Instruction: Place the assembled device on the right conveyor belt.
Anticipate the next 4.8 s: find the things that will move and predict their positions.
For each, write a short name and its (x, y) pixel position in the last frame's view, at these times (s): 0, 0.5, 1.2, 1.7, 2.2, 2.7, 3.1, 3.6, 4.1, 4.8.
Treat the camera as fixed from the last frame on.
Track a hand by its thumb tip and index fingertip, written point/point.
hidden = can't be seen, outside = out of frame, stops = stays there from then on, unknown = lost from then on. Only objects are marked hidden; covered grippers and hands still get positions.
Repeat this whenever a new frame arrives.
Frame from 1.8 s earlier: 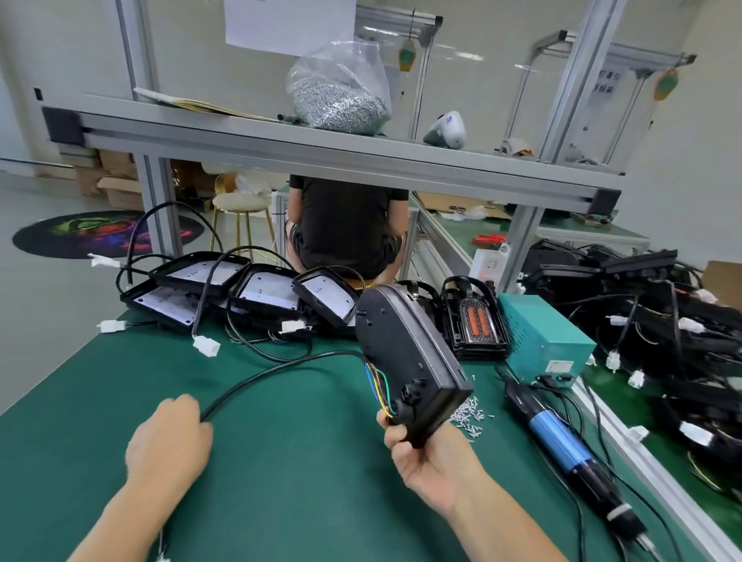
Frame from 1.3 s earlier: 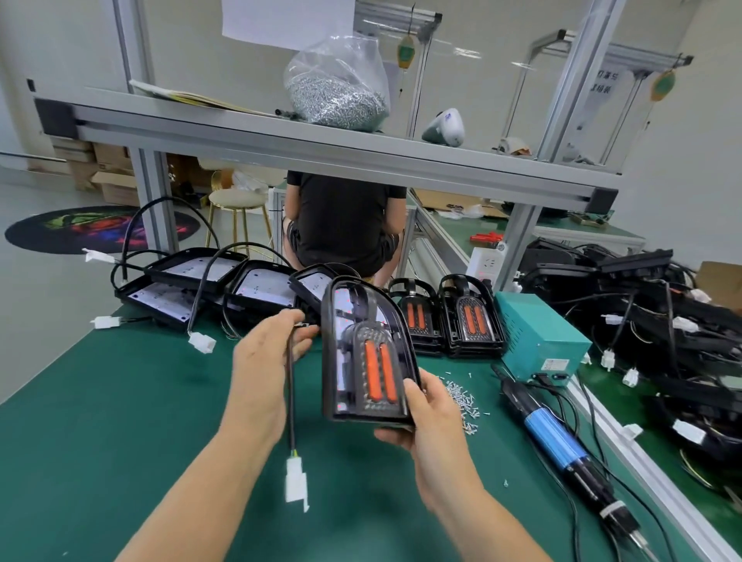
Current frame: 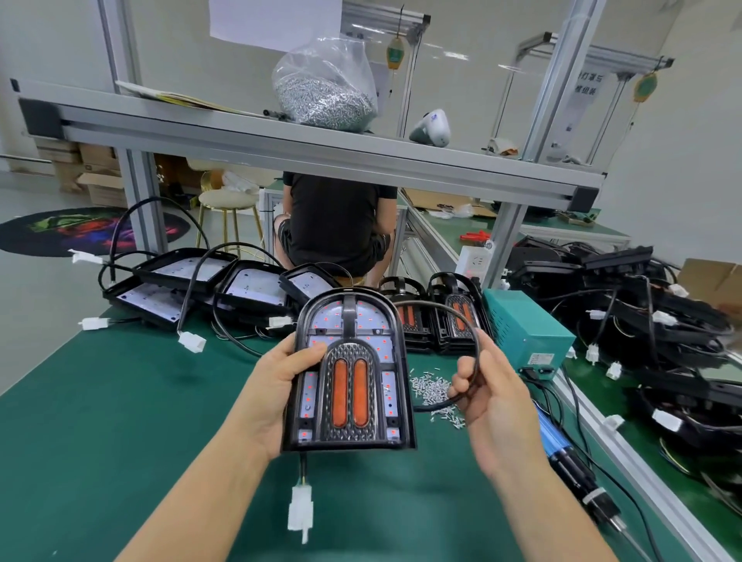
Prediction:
assembled black lamp with orange strips: (348, 371) (371, 359) (450, 352) (520, 371) (671, 424) outside outside outside outside outside
left hand: (332, 350)/(343, 338) (344, 334)/(353, 320) (404, 372)/(421, 338) (441, 359)/(461, 340) (555, 394)/(571, 376) (712, 441)/(740, 438) outside outside outside outside
right hand: (480, 352)/(472, 328) (412, 367)/(458, 307) (475, 372)/(522, 329) (525, 397)/(580, 357) (653, 459)/(729, 421) outside outside outside outside outside

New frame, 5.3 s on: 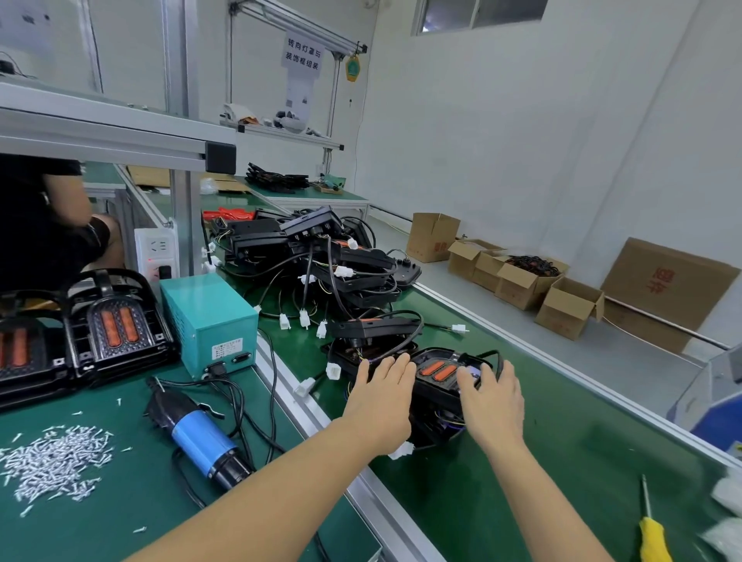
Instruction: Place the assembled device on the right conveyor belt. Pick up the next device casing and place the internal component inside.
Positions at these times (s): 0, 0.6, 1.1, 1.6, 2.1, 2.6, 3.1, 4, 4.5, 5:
assembled black lamp with orange strips: (443, 377) (440, 375) (428, 372) (435, 388) (430, 392) (421, 401) (421, 409) hidden hidden hidden
left hand: (399, 402)/(412, 352) (399, 406)/(410, 358) (392, 402)/(397, 356) (349, 405)/(344, 356) (290, 405)/(289, 356) (236, 408)/(237, 355) (60, 423)/(59, 362) outside outside outside
right hand: (464, 369)/(483, 361) (423, 376)/(424, 357) (425, 372)/(424, 356) (421, 380)/(419, 357) (418, 384)/(420, 359) (401, 366)/(417, 336) (100, 400)/(135, 338) outside outside outside

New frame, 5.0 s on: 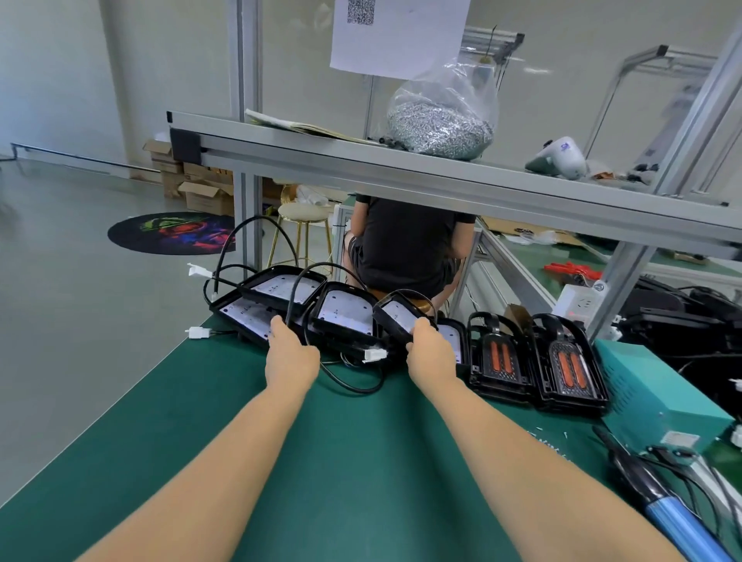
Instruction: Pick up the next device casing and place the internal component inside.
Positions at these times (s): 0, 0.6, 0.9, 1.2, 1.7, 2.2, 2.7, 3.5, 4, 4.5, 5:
black casing with white LED board and cable: (400, 316) (440, 310) (439, 338) (431, 381) (413, 441) (395, 455) stops
left hand: (305, 347)/(281, 320) (300, 357)/(288, 318) (390, 389)/(392, 389) (396, 391)/(425, 409) (401, 416)/(411, 424) (369, 464)/(375, 445) (373, 462)/(375, 438) (369, 441)/(374, 428) stops
right hand: (416, 346)/(415, 339) (458, 339)/(460, 335) (460, 381)/(460, 369) (459, 450)/(455, 427) (459, 529)/(449, 510) (467, 539)/(480, 474) (480, 519)/(455, 448) (516, 389)/(528, 372) (535, 388)/(535, 385) (535, 379)/(534, 362) (574, 345)/(568, 332)

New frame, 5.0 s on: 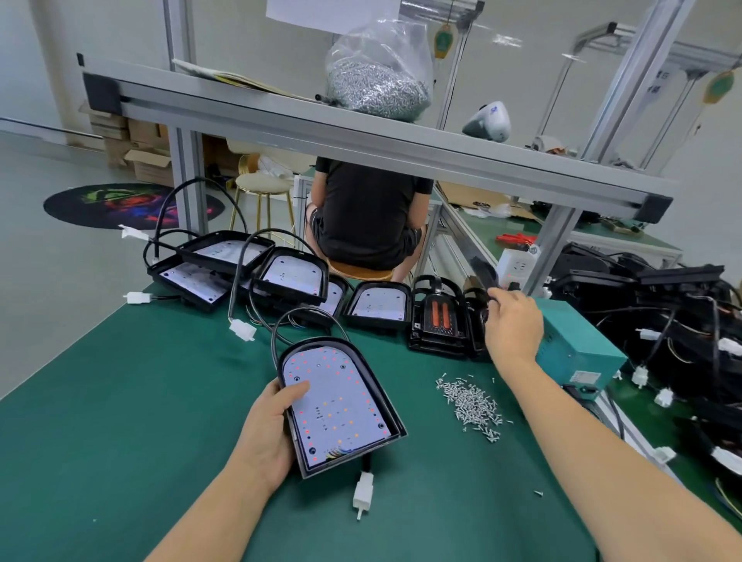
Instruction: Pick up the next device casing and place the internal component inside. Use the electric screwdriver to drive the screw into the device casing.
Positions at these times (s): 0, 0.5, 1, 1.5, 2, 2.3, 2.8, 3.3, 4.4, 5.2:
black casing with white LED board and cable: (337, 404) (317, 410) (342, 391) (341, 406) (336, 412) (321, 398) stops
black insert frame with orange strips: (499, 313) (350, 369) (341, 390) (345, 402) (338, 406) (320, 385) stops
blue and black electric screwdriver: (582, 455) (582, 455) (582, 455) (582, 455) (582, 455) (581, 447) (576, 444) (575, 443) (643, 363) (620, 340)
small silver screw: (538, 494) (538, 494) (538, 494) (538, 494) (538, 494) (538, 494) hidden hidden (457, 384) (429, 375)
left hand: (309, 385)/(313, 375) (277, 366)/(312, 371) (284, 375)/(312, 377) (285, 396)/(248, 368) (297, 402)/(279, 363) (407, 385)/(417, 375) (543, 496)/(542, 487) (541, 472)/(542, 475) (449, 379)/(458, 380) (420, 380)/(429, 379)
right hand: (500, 299)/(496, 288) (343, 422)/(330, 401) (299, 461)/(301, 438) (338, 468)/(330, 459) (440, 458)/(431, 438) (575, 445)/(579, 422) (561, 443)/(579, 423) (560, 451)/(582, 433) (634, 310)/(621, 293) (601, 285)/(627, 286)

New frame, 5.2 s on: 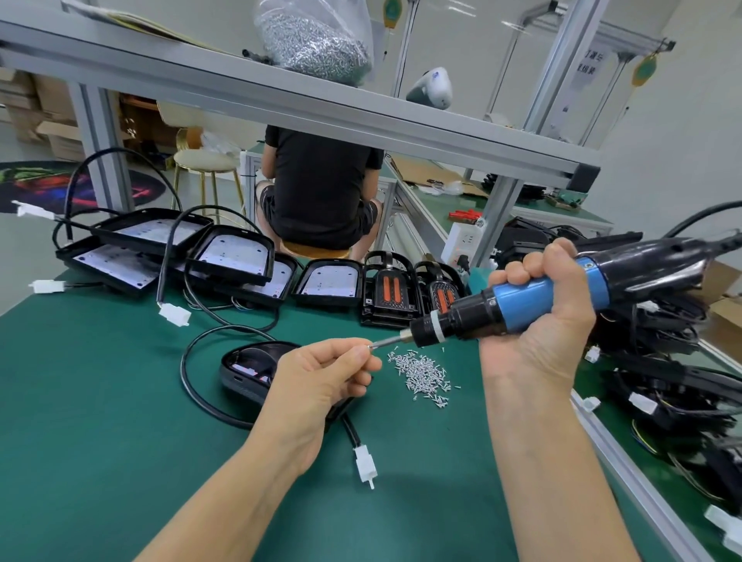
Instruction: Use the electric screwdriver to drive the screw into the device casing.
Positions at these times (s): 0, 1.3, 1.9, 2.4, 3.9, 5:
black casing with white LED board and cable: (272, 380) (308, 393) (323, 389) (318, 391) (313, 390) (312, 394)
black insert frame with orange strips: (267, 366) (314, 389) (332, 387) (328, 390) (318, 387) (314, 390)
blue and black electric screwdriver: (545, 297) (495, 322) (402, 303) (382, 298) (363, 284) (469, 328)
small silver screw: (372, 346) (347, 349) (299, 341) (285, 341) (282, 348) hidden
left hand: (364, 352)/(373, 350) (284, 349)/(277, 351) (290, 353)/(284, 344) (289, 351)/(285, 343) (290, 351)/(284, 345) (278, 354)/(260, 332)
right hand: (530, 246)/(553, 245) (469, 292)/(505, 273) (384, 280)/(419, 257) (366, 277)/(397, 253) (340, 272)/(369, 258) (448, 300)/(485, 280)

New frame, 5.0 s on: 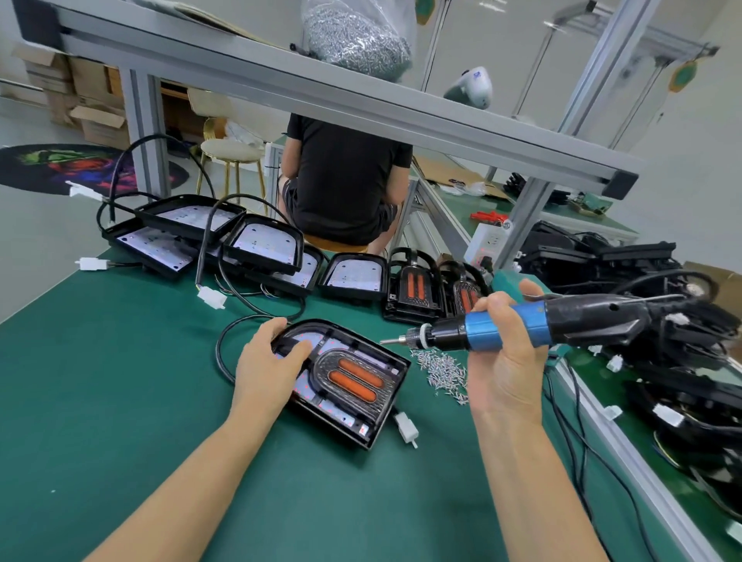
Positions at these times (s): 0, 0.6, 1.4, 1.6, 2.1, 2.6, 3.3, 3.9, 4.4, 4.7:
black insert frame with orange strips: (348, 378) (371, 362) stops
blue and black electric screwdriver: (507, 327) (583, 379) (618, 394) (613, 395) (613, 391) (611, 396) (601, 398) (596, 363) (559, 337) (550, 336)
small silver screw: hidden hidden hidden hidden hidden hidden hidden (414, 343) (393, 337) (390, 338)
left hand: (308, 341)/(291, 320) (374, 333)/(374, 321) (428, 378)/(444, 383) (428, 375)/(442, 381) (420, 360)/(432, 369) (412, 365)/(422, 371) (404, 363)/(412, 375) (410, 350)/(415, 339) (389, 343)/(397, 339) (385, 342)/(392, 339)
right hand: (484, 299)/(521, 281) (563, 343)/(608, 335) (598, 357)/(641, 351) (592, 359)/(636, 352) (592, 355)/(634, 349) (590, 360)/(631, 352) (574, 361)/(618, 357) (575, 325)/(612, 322) (535, 298)/(573, 293) (526, 298)/(563, 292)

